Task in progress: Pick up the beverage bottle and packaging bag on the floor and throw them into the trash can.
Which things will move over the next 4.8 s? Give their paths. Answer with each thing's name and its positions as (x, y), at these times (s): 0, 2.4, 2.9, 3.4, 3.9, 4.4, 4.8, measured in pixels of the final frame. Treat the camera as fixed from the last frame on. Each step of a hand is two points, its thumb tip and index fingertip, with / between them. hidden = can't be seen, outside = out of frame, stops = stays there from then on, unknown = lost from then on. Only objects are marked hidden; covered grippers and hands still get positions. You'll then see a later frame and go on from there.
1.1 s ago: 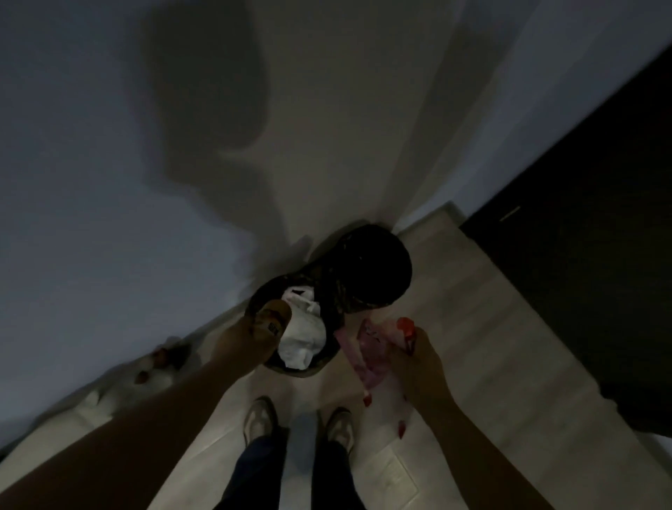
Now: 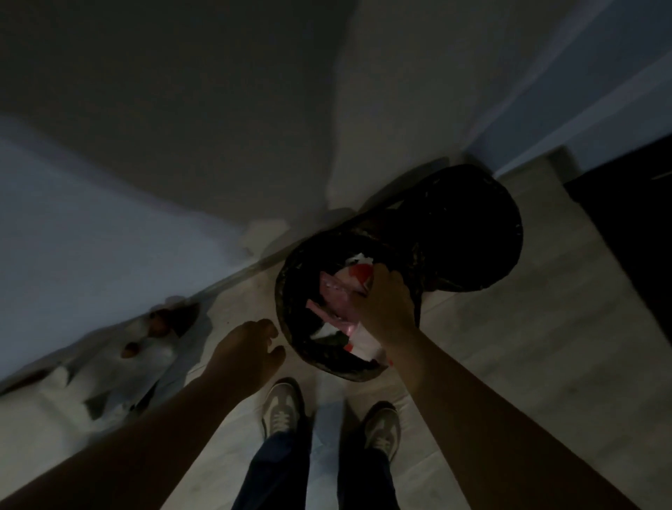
yellow beverage bottle: hidden (328, 314) (331, 311) (350, 288) (481, 236) (489, 255) (489, 255)
pink and red packaging bag: (344, 305) hidden hidden (299, 356) (347, 282) (332, 279) (332, 279)
right hand: (351, 289)/(374, 265) (334, 322)/(341, 320) (332, 321)/(337, 325) (363, 303)/(371, 307) (495, 267)/(510, 268) (501, 265)/(515, 258) (525, 321)/(528, 288)

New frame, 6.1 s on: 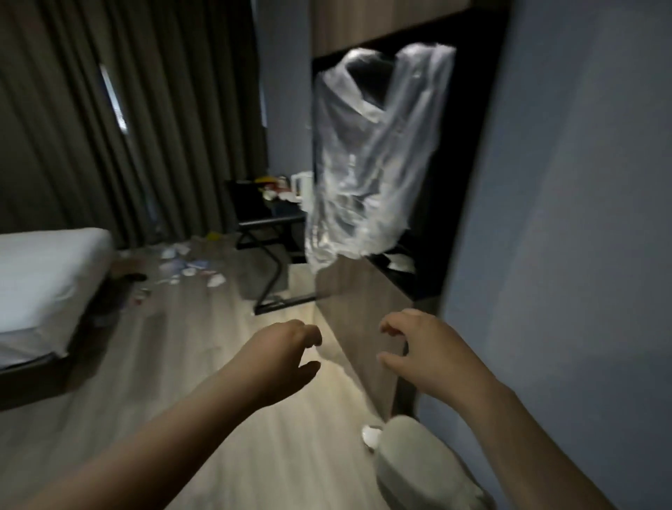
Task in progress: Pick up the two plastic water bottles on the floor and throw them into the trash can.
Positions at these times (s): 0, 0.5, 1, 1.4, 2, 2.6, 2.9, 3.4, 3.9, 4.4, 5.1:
left hand: (322, 359)/(326, 338) (16, 315)/(27, 293) (46, 269)/(49, 257) (79, 245)/(80, 238) (85, 224)/(86, 220) (116, 214)/(115, 214) (116, 215)/(116, 215) (102, 216)/(102, 217) (111, 218)/(110, 220) (122, 246)/(120, 248) (127, 293)/(124, 295)
right hand: (376, 349)/(375, 325) (70, 294)/(76, 275) (83, 252)/(84, 241) (109, 232)/(108, 224) (119, 212)/(121, 208) (142, 203)/(142, 201) (140, 203)/(139, 203) (124, 204)/(125, 204) (132, 209)/(132, 210) (139, 236)/(139, 237) (142, 288)/(143, 287)

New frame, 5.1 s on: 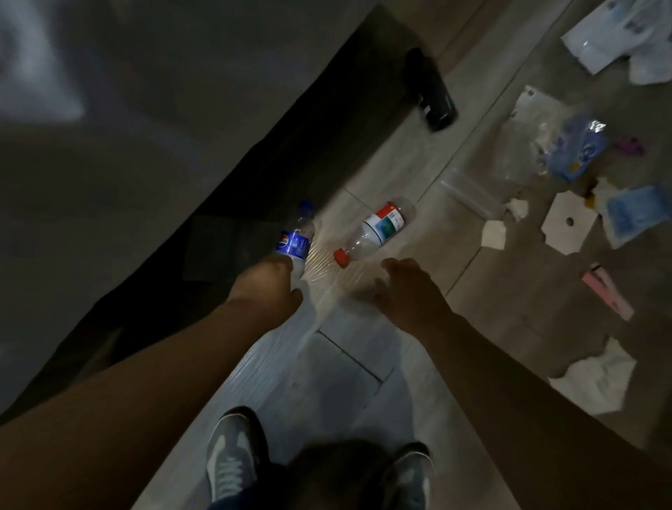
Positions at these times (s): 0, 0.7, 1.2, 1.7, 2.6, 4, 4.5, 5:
water bottle with blue cap and label: (294, 247) (308, 246) (338, 252) (348, 255) (390, 213) hidden hidden hidden
water bottle with red cap and label: (375, 230) (382, 236) (407, 255) (413, 258) (545, 271) hidden hidden hidden
left hand: (299, 289)/(296, 270) (314, 267)/(304, 244) (342, 263)/(324, 236) (356, 266)/(334, 245) (451, 231)/(390, 222) unknown
right hand: (368, 288)/(382, 264) (364, 258)/(379, 232) (376, 265)/(424, 243) (395, 257)/(443, 245) (528, 272)/(593, 258) unknown

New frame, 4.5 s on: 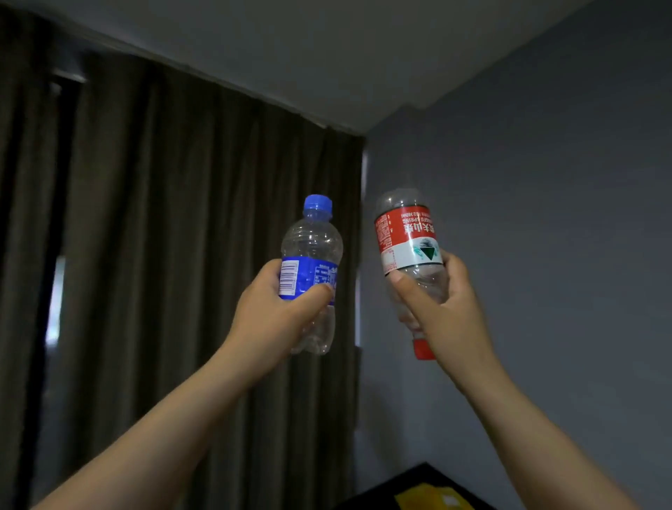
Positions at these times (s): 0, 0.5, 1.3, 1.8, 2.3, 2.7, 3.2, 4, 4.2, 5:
water bottle with blue cap and label: (309, 277) (518, 269) hidden hidden hidden hidden hidden hidden hidden hidden
water bottle with red cap and label: (413, 265) outside hidden hidden hidden hidden hidden hidden hidden hidden
left hand: (327, 288)/(312, 272) (543, 287)/(534, 262) unknown
right hand: (393, 274)/(416, 251) outside unknown

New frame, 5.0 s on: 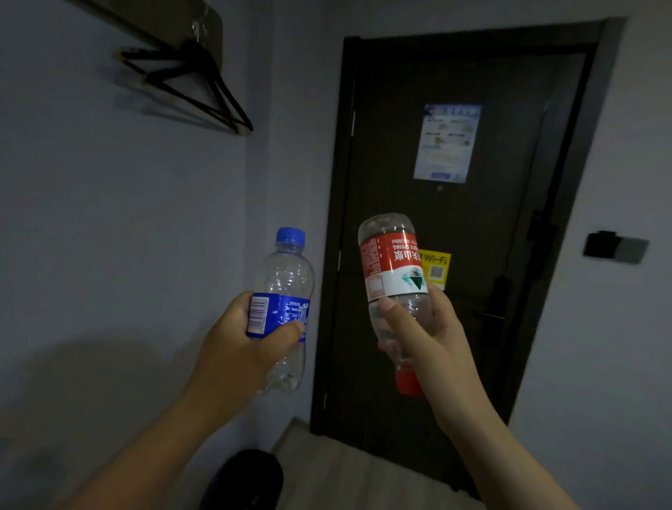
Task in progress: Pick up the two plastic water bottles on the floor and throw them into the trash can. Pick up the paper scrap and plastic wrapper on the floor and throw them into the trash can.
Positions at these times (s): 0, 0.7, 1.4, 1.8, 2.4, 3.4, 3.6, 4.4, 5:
water bottle with blue cap and label: (280, 313) (268, 318) (243, 383) (240, 451) (242, 490) hidden hidden hidden hidden
water bottle with red cap and label: (396, 294) (320, 305) (285, 374) (276, 430) (265, 479) (252, 437) (252, 437) hidden hidden
left hand: (294, 324)/(287, 311) (276, 324)/(271, 316) (250, 383)/(243, 384) (246, 445)/(232, 453) (247, 488)/(237, 493) (229, 456)/(223, 460) (230, 442)/(220, 441) (194, 413)/(166, 419) outside
right hand: (386, 299)/(404, 268) (317, 304)/(325, 295) (278, 375)/(290, 375) (273, 435)/(282, 433) (265, 489)/(272, 479) (263, 441)/(260, 438) (255, 421)/(250, 420) (197, 379)/(170, 382) outside

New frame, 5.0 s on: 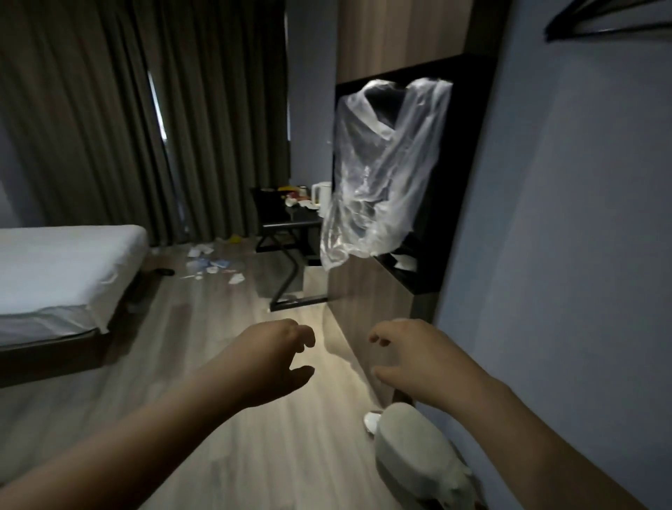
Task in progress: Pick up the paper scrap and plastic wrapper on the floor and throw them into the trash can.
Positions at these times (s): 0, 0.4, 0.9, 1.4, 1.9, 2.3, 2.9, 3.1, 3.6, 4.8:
left hand: (319, 364)/(322, 338) (239, 303)/(243, 282) (239, 260)/(238, 249) (183, 240)/(181, 233) (168, 230)/(168, 225) (177, 213)/(176, 209) (170, 207)/(170, 205) (165, 204)/(165, 203) (171, 201)/(170, 200) (179, 209)/(178, 210)
right hand: (373, 363)/(365, 334) (278, 298)/(273, 278) (268, 251)/(262, 239) (204, 232)/(202, 225) (187, 225)/(186, 220) (194, 210)/(192, 206) (188, 203)/(187, 201) (183, 201)/(182, 199) (187, 196)/(186, 196) (191, 207)/(192, 207)

